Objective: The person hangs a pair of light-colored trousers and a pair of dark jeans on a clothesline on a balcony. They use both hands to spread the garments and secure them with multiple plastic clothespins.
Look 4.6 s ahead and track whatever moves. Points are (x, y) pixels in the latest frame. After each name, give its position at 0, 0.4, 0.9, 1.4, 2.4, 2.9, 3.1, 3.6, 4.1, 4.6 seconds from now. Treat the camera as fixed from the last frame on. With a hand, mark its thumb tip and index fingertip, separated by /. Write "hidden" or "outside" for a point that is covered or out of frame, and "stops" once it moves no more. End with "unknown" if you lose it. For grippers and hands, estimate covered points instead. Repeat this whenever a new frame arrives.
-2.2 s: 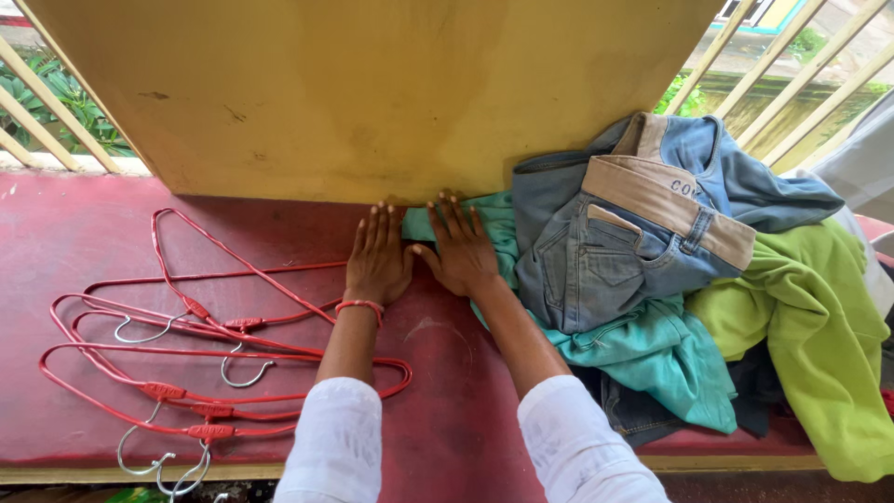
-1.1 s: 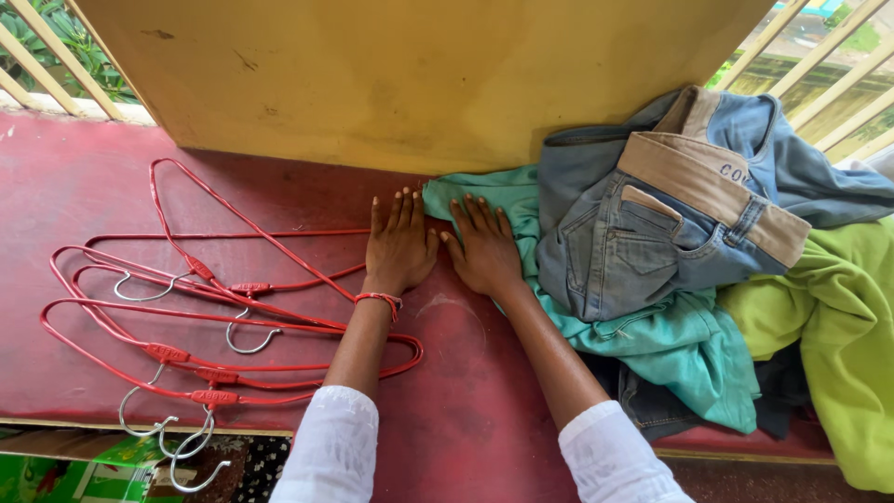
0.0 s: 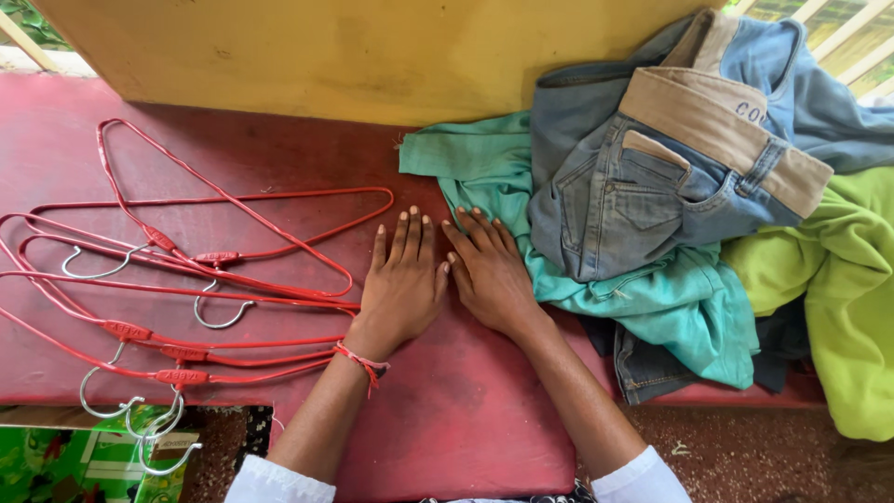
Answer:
left hand: (444, 265)/(423, 219) (451, 268)/(446, 224) (476, 269)/(475, 212) (523, 275)/(514, 217) (781, 194)/(740, 116) (888, 198)/outside (880, 183)/outside (880, 191)/outside (873, 195)/outside outside/(878, 144)
right hand: (453, 257)/(449, 220) (468, 260)/(461, 238) (494, 228)/(492, 216) (650, 212)/(676, 185) (848, 169)/(886, 123) (842, 183)/outside (844, 184)/outside (847, 196)/outside (861, 212)/outside outside

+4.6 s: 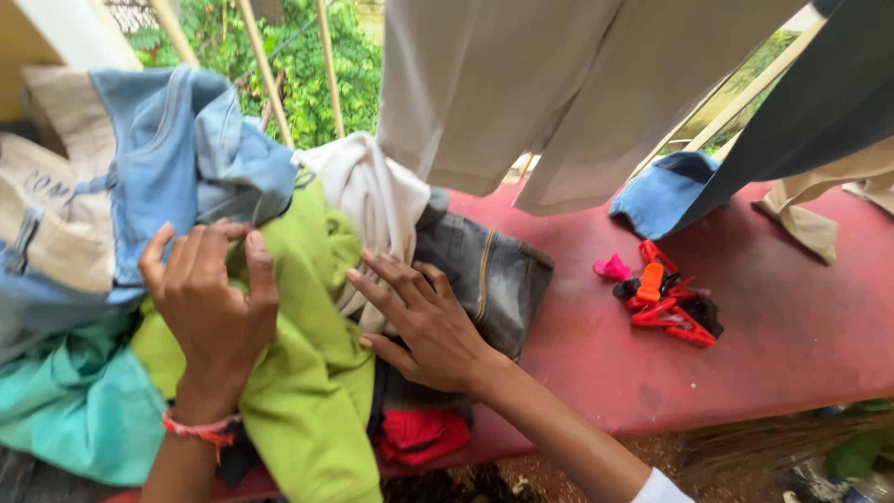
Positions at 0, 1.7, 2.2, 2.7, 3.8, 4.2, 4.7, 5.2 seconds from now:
light beige trousers: (566, 84) hidden outside outside outside outside outside outside

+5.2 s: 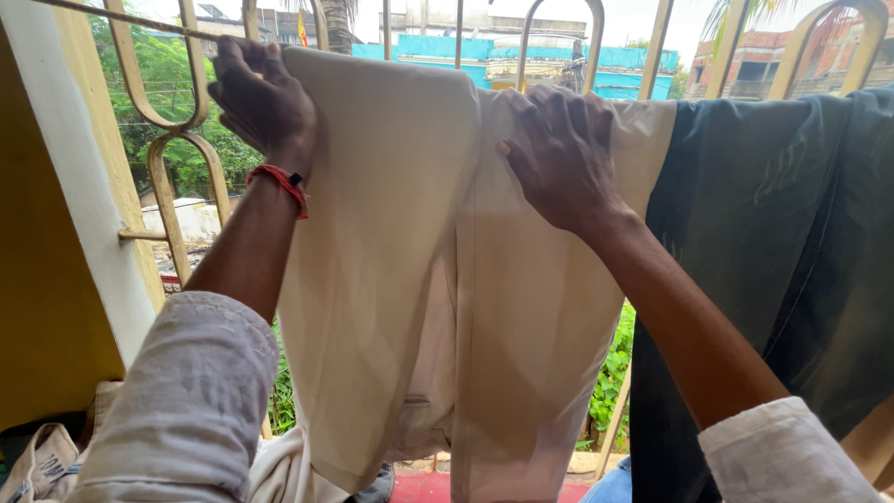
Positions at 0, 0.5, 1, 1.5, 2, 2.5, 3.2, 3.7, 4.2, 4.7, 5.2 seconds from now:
light beige trousers: (450, 272) (432, 271) (428, 271) (430, 264) (433, 261) (428, 268) (440, 274) (435, 272) (428, 273) (429, 277) (431, 269)
left hand: (271, 47)/(264, 54) (224, 47)/(190, 47) (212, 35)/(199, 49) (203, 29)/(193, 29) (195, 29)/(182, 32) (193, 26)/(179, 29) (194, 34)/(192, 35) (180, 33)/(180, 33) (197, 58)/(197, 48) (206, 66)/(196, 43) (208, 69)/(195, 45)
right hand: (503, 148)/(514, 94) (496, 150)/(515, 93) (389, 119)/(409, 137) (419, 44)/(422, 33) (455, 37)/(441, 22) (382, 72)/(386, 60) (417, 58)/(420, 49) (425, 62)/(404, 61) (387, 85)/(392, 82) (387, 89)/(395, 84) (384, 88)/(402, 99)

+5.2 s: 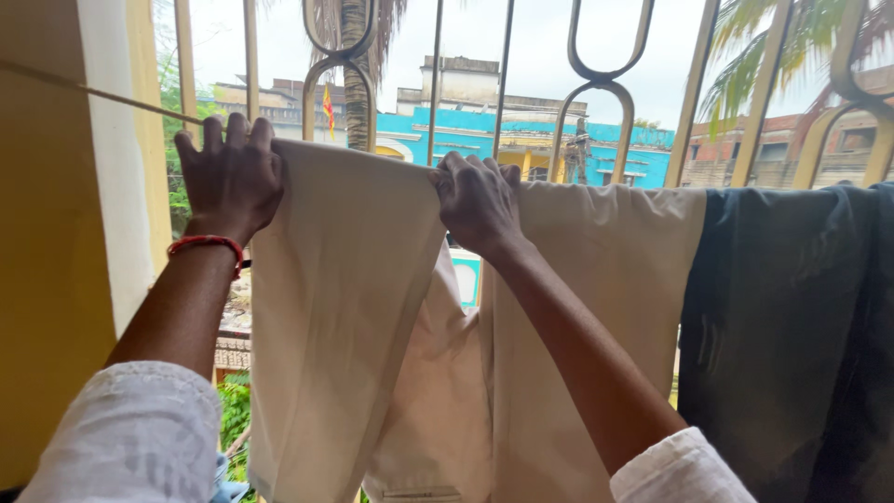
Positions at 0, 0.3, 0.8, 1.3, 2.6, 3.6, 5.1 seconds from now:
light beige trousers: (464, 342) (463, 336) (465, 345) (465, 333) (473, 325) (474, 345) (450, 340)
left hand: (269, 152)/(260, 132) (259, 139)/(230, 118) (260, 138)/(257, 151) (252, 137)/(245, 138) (426, 173)/(419, 151) (513, 195)/(516, 185) (496, 173)/(497, 175)
right hand: (431, 175)/(444, 183) (417, 177)/(441, 177) (428, 176)/(444, 186) (438, 174)/(443, 175) (512, 171)/(508, 176) (554, 188)/(561, 196) (668, 213)/(698, 207)

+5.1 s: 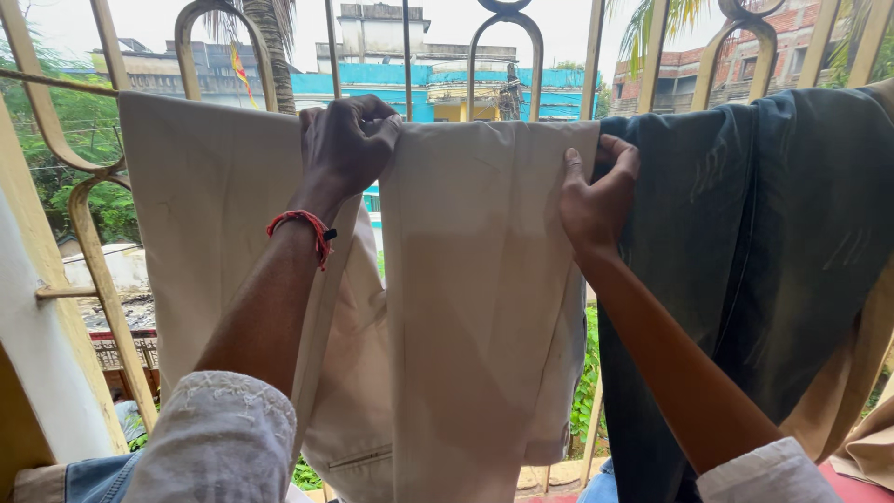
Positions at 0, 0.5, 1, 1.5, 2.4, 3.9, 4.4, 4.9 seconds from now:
light beige trousers: (370, 300) (369, 299) (367, 298) (366, 298) (365, 301) (350, 291) (364, 301) (365, 291)
left hand: (395, 118)/(398, 120) (394, 131)/(376, 128) (377, 148)/(380, 120) (367, 167)/(361, 112) (300, 125)/(299, 127) (27, 22)/(49, 51) (83, 81)/(104, 113) (78, 15)/(92, 42)
right hand: (573, 145)/(601, 137) (581, 102)/(595, 112) (555, 119)/(559, 105) (505, 131)/(512, 123) (335, 139)/(358, 101) (335, 111)/(355, 107) (344, 119)/(363, 123) (373, 81)/(377, 94)

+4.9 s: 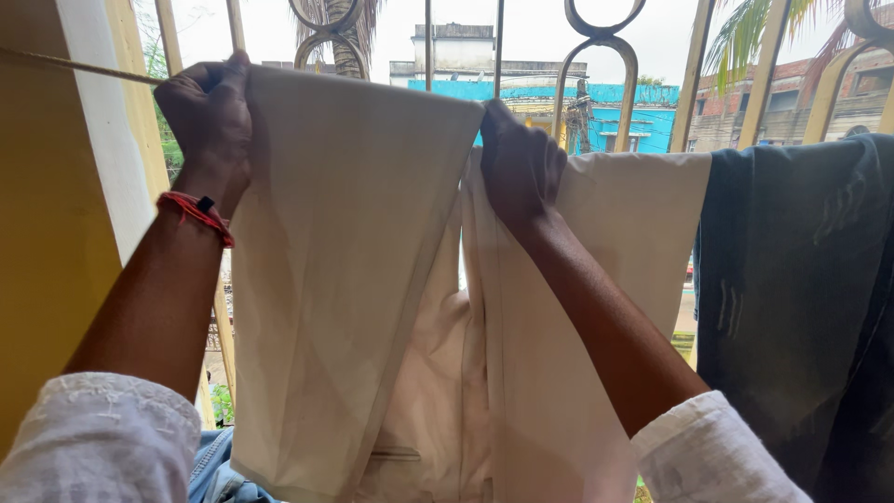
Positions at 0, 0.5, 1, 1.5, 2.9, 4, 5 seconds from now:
left hand: (240, 51)/(246, 73) (207, 127)/(234, 133) (260, 122)/(269, 107) (261, 130)/(263, 120) (233, 97)/(247, 132) (264, 180)/(219, 185) (467, 170)/(471, 146)
right hand: (484, 109)/(483, 120) (478, 116)/(475, 128) (436, 154)/(458, 150) (453, 168)/(460, 157) (468, 161)/(464, 132) (443, 245)/(430, 240) (669, 177)/(682, 180)

